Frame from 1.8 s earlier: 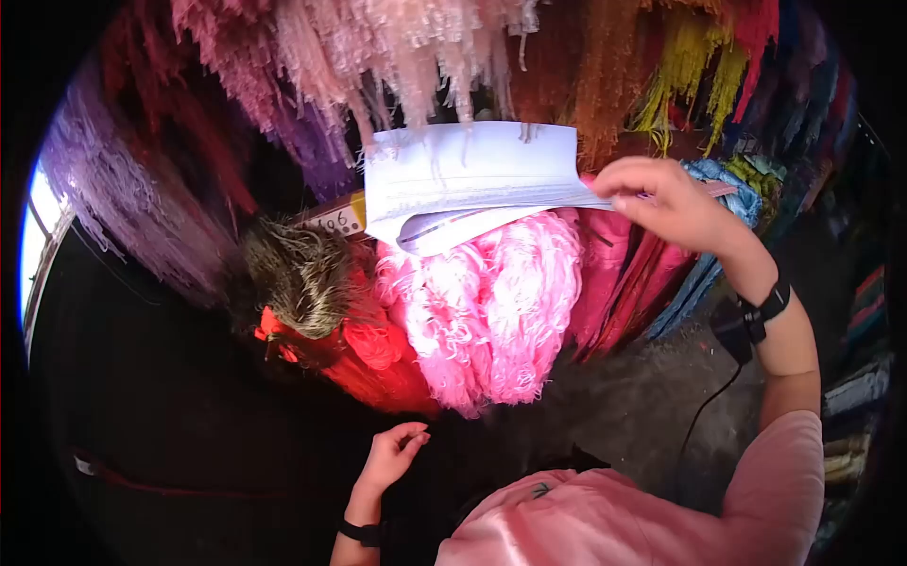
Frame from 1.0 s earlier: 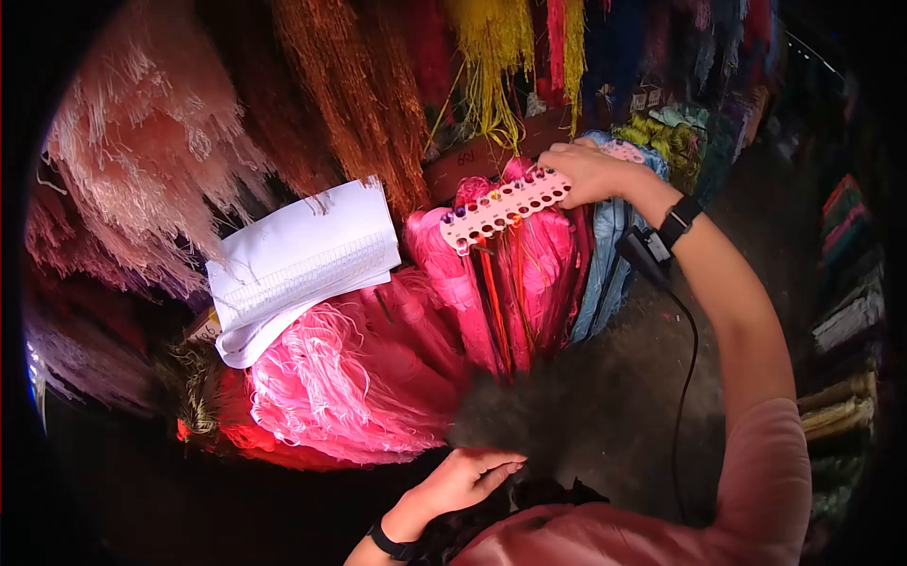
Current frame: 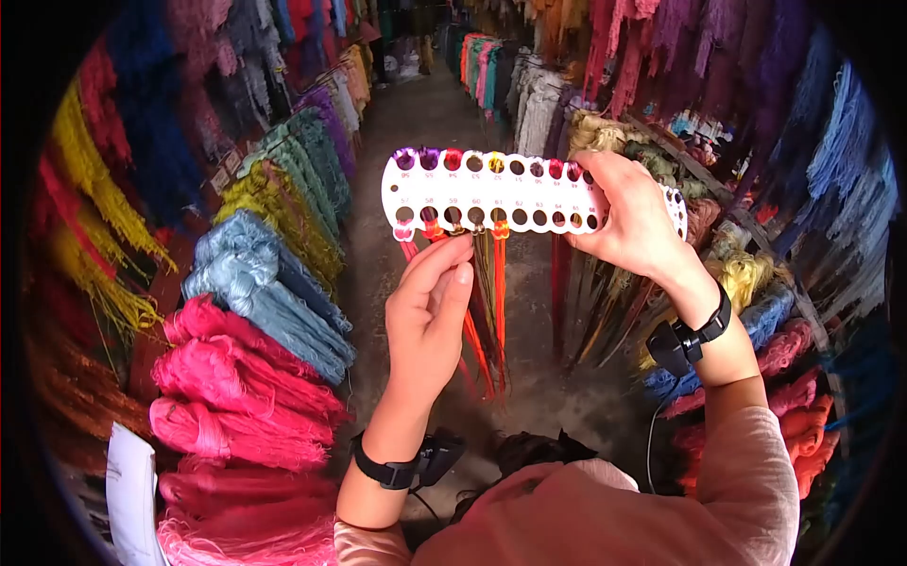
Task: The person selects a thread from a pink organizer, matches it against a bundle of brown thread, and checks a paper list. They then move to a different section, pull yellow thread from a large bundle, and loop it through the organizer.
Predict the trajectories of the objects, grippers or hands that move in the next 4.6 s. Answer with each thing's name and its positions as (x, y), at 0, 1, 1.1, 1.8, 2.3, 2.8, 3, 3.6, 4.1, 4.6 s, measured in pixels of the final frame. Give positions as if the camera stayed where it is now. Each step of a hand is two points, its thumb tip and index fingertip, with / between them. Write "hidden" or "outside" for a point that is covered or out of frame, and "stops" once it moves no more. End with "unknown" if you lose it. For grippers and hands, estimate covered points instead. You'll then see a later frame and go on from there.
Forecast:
pink thread organizer with sample threads: (539, 194) (653, 170) (657, 170) (592, 183) (418, 285) (412, 409) (399, 423) (392, 455) (439, 510) (421, 480)
left hand: (465, 272)/(464, 242) (618, 201)/(616, 180) (621, 200)/(620, 176) (552, 231)/(561, 205) (421, 359)/(417, 327) (429, 463)/(415, 438) (417, 474)/(405, 449) (432, 512)/(410, 493) (545, 554)/(488, 536) (523, 492)/(471, 487)
right hand: (576, 222)/(578, 167) (671, 197)/(685, 157) (673, 199)/(689, 157) (619, 212)/(628, 167) (460, 290)/(447, 247) (445, 399)/(413, 372) (432, 412)/(401, 388) (427, 433)/(380, 422) (461, 468)/(411, 488) (436, 441)/(395, 458)

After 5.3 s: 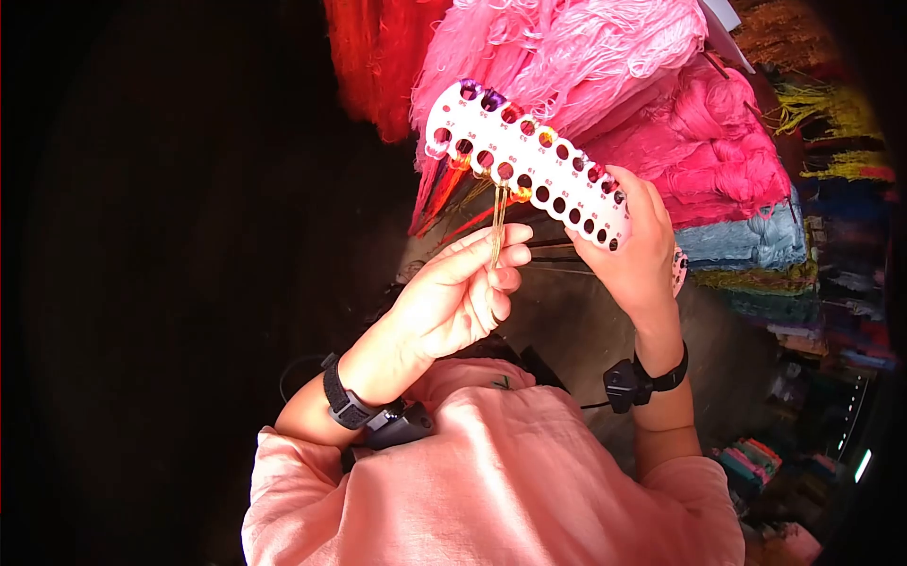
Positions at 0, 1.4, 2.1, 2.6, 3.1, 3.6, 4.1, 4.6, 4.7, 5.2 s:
pink thread organizer with sample threads: (558, 177) (580, 186) (578, 182) outside outside outside stops
brown thread bundle: hidden hidden hidden hidden outside outside (252, 24) (199, 48) (206, 35) (221, 6)
left hand: (484, 232)/(520, 227) (502, 189)/(505, 174) (487, 182)/(491, 184) (249, 151)/(260, 151) (258, 49)/(268, 52) (270, 83)/(274, 71) (289, 67)/(291, 53) (242, 38)/(302, 19) (241, 24)/(307, 1) (265, 1)/outside
right hand: (586, 227)/(615, 172) (584, 231)/(617, 189) (575, 235)/(619, 191) (575, 44)/outside outside (292, 27)/(272, 42) (352, 115)/(354, 99) (240, 64)/(247, 58) (265, 82)/(277, 78) (268, 75)/(287, 78)

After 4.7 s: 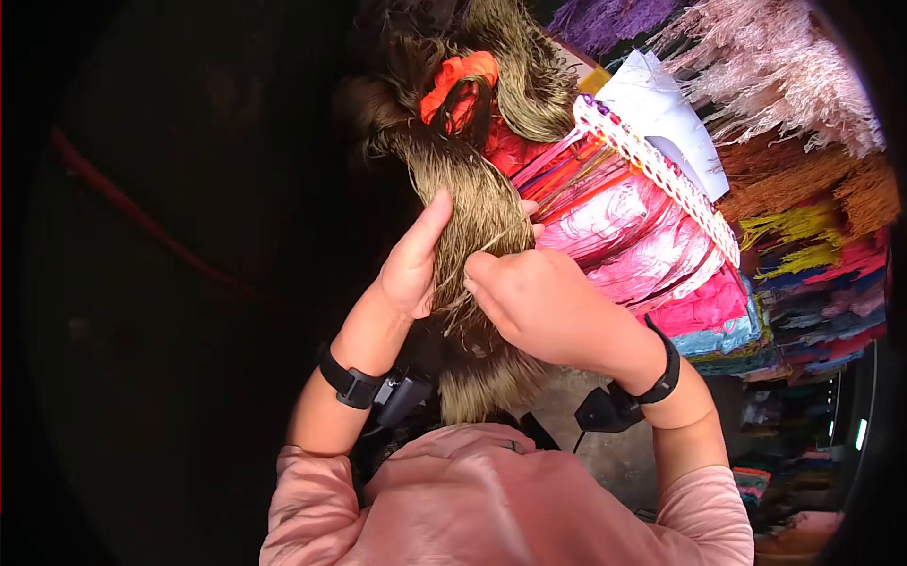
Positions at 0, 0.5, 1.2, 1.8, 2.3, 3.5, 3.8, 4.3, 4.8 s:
brown thread bundle: (468, 219) (496, 183) (477, 180) (477, 178) (478, 176) (441, 212) (425, 210) (451, 212) (444, 198)
left hand: (440, 182)/(516, 186) (499, 178)/(537, 170) (485, 165)/(495, 126) unknown
right hand: (484, 288)/(493, 285) (496, 285)/(510, 291) (522, 276)/(513, 270) (527, 269)/(521, 263) (524, 269)/(521, 268) (438, 281)/(438, 279) (462, 283)/(465, 279) (509, 288)/(515, 276) (493, 290)/(505, 282)

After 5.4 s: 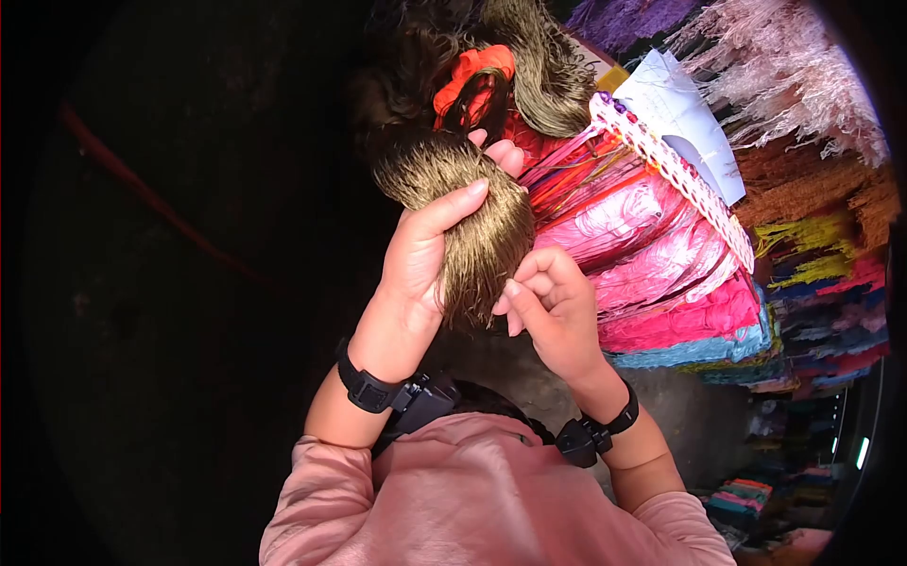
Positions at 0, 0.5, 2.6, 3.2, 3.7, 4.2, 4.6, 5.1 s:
brown thread bundle: (459, 184) (458, 192) (403, 82) stops
left hand: (478, 184)/(481, 136) (496, 213)/(483, 142) unknown
right hand: (508, 284)/(519, 279) (513, 293)/(522, 287) outside (424, 564)/(439, 547) (399, 556)/(411, 547) (358, 534)/(372, 525) (296, 496)/(312, 501) (290, 443)/(306, 434)

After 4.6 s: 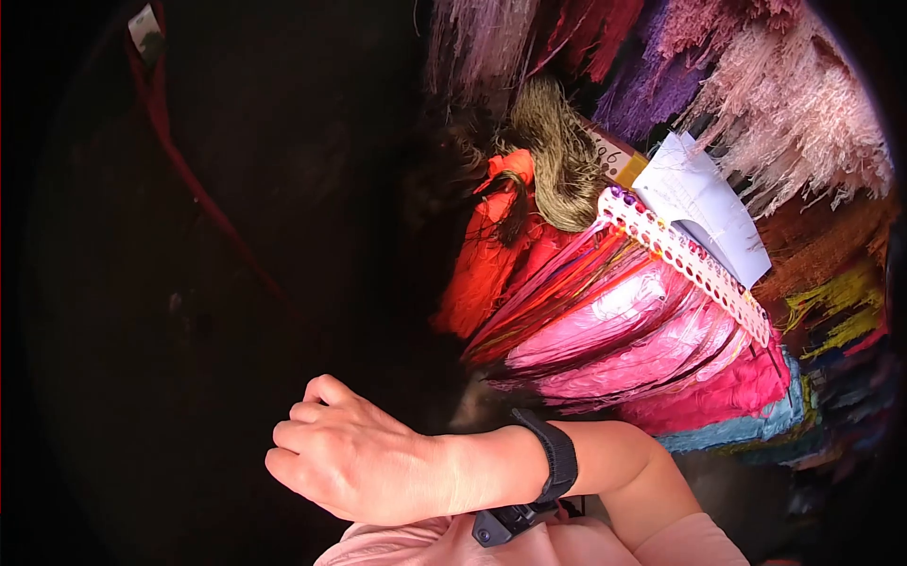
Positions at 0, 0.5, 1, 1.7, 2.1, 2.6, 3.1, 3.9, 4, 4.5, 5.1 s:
brown thread bundle: (437, 191) (437, 191) (419, 194) (469, 241) (527, 249) (552, 264) (546, 258) (494, 265) (504, 265) (502, 257) (472, 266)
right hand: (307, 470)/(317, 478) (315, 433)/(328, 429) (536, 344)/(534, 337) (566, 330)/(565, 314) (577, 326)/(580, 304) (607, 298)/(611, 277) (615, 260)/(621, 244) (614, 294)/(603, 282) (617, 281)/(604, 271) (628, 289)/(626, 283) (536, 275)/(509, 253)

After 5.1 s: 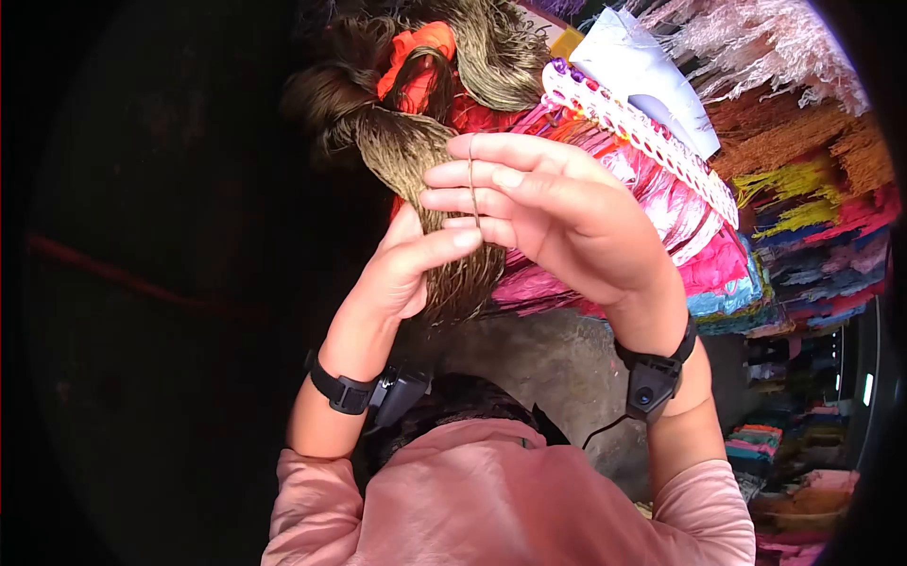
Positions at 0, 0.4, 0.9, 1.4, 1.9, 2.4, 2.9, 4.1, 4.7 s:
pink thread organizer with sample threads: (646, 137) (646, 137) (646, 137) (646, 137) (646, 137) (646, 137) (646, 137) (646, 137) (626, 140)
brown thread bundle: (417, 170) (446, 211) (410, 215) (373, 216) (355, 231) (410, 220) (419, 225) (392, 220) (428, 56)
left hand: (465, 224)/(480, 172) (505, 246)/(509, 182) (470, 282)/(500, 188) (428, 288)/(467, 181) (388, 286)/(442, 195) (408, 214)/(484, 174) (429, 257)/(505, 178) (429, 288)/(452, 203) (457, 276)/(461, 264)
right hand: (509, 169)/(455, 145) (437, 161)/(419, 164) (430, 136)/(432, 128) (516, 132)/(471, 100) (508, 180)/(506, 169) (628, 208)/(575, 175) (437, 126)/(418, 117) (514, 156)/(487, 130) (706, 199)/(707, 146)

